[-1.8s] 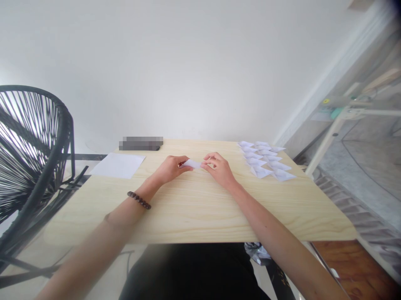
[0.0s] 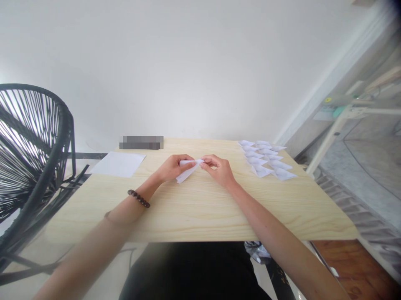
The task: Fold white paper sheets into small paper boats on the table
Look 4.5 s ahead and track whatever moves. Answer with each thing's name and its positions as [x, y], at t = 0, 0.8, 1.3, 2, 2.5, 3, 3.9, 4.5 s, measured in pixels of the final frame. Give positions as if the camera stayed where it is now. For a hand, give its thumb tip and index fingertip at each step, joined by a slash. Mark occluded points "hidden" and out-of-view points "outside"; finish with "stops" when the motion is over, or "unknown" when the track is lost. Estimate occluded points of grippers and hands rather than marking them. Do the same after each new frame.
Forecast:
partly folded white paper: [189, 169] [184, 173] [184, 175] [184, 175] [185, 175] [184, 176] [185, 174] [195, 155]
left hand: [195, 164]/[195, 166] [194, 166]/[194, 173] [195, 167]/[194, 171] [195, 170]/[194, 172] [194, 170]/[194, 173] [195, 171]/[194, 174] [196, 169]/[195, 170] [187, 160]/[185, 154]
right hand: [203, 165]/[201, 160] [202, 169]/[196, 169] [201, 172]/[197, 171] [201, 174]/[199, 179] [201, 174]/[199, 179] [200, 172]/[199, 179] [201, 170]/[201, 177] [209, 161]/[208, 166]

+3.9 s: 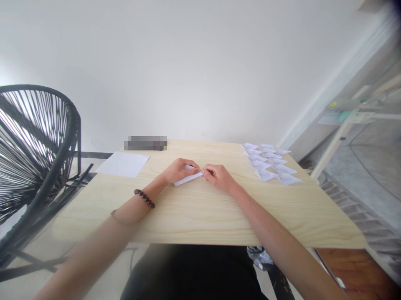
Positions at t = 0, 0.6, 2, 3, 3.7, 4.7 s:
partly folded white paper: [189, 176] [199, 157] [204, 167] stops
left hand: [200, 171]/[200, 172] [192, 161]/[190, 156] [195, 169]/[195, 168] [195, 169]/[199, 171] [196, 166]/[197, 165] [197, 167]/[197, 167]
right hand: [205, 172]/[205, 179] [213, 163]/[212, 168] [209, 170]/[206, 165] [208, 172]/[206, 169] [204, 169]/[204, 168] [204, 169]/[202, 169]

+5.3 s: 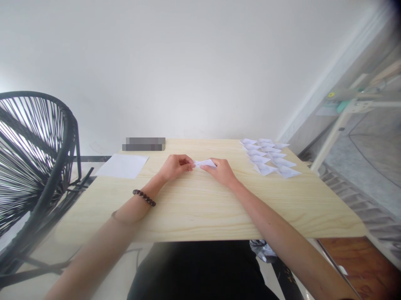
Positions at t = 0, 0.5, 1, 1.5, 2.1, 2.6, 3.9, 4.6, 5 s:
left hand: [195, 166]/[194, 167] [196, 165]/[194, 165] [195, 167]/[194, 168] [195, 169]/[197, 168] [192, 165]/[191, 168] [193, 165]/[191, 168] [197, 172]/[198, 150] [198, 169]/[197, 154] [202, 174]/[203, 155]
right hand: [203, 167]/[207, 171] [203, 165]/[208, 165] [204, 166]/[211, 168] [203, 168]/[206, 168] [205, 165]/[204, 158] [210, 157]/[209, 165] [209, 159]/[207, 166] [206, 165]/[203, 167] [208, 167]/[206, 169]

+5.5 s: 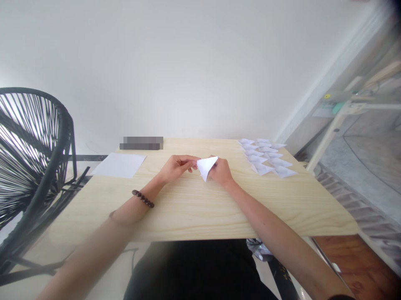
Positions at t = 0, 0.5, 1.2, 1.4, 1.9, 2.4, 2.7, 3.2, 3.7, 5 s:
partly folded white paper: [206, 167] [198, 171] [197, 172] [195, 172] [194, 170] stops
left hand: [197, 163]/[202, 162] [198, 160]/[200, 169] [196, 162]/[197, 165] [195, 162]/[196, 164] [195, 160]/[195, 161] [196, 169]/[198, 163] [198, 171]/[197, 167] [198, 173]/[190, 173] [198, 173]/[191, 173] [197, 172]/[198, 162]
right hand: [206, 166]/[207, 168] [200, 168]/[202, 171] [205, 161]/[204, 170] [201, 165]/[202, 171] [200, 163]/[202, 169] [201, 166]/[199, 160] [201, 167]/[198, 161] [199, 166]/[197, 163] [203, 167]/[203, 170] [208, 169]/[202, 168]

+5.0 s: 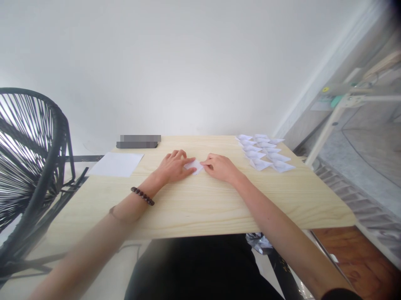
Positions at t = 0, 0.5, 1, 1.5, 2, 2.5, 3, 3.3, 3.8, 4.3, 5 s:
partly folded white paper: [195, 167] [195, 166] [193, 165] [193, 165] [193, 165] [194, 151] [194, 151] [193, 148] [194, 147] [195, 144] [194, 144]
left hand: [195, 169]/[196, 159] [194, 169]/[196, 159] [189, 163]/[193, 155] [188, 165]/[192, 160] [188, 166]/[192, 160] [191, 149]/[194, 145] [191, 148]/[192, 146] [188, 145]/[189, 147] [190, 146]/[192, 142] [191, 144]/[194, 141] [194, 148]/[195, 142]
right hand: [206, 165]/[200, 165] [208, 165]/[203, 166] [204, 165]/[198, 163] [202, 164]/[199, 163] [202, 164]/[199, 163] [199, 148]/[201, 148] [199, 149]/[199, 148] [199, 146]/[198, 147] [200, 144]/[199, 145] [200, 144]/[198, 144] [202, 146]/[196, 142]

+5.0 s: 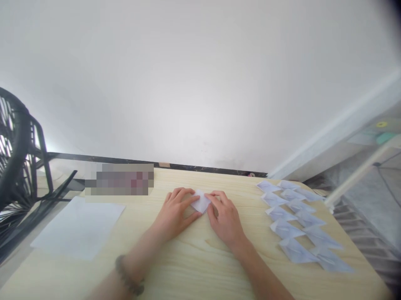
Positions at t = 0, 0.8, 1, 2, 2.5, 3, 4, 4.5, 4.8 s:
left hand: [200, 214]/[203, 200] [196, 209]/[194, 200] [196, 210]/[196, 198] [195, 209]/[199, 201] [196, 207]/[193, 200] [194, 209]/[201, 194] [198, 211]/[199, 195] [197, 209]/[191, 200] [197, 210]/[197, 196]

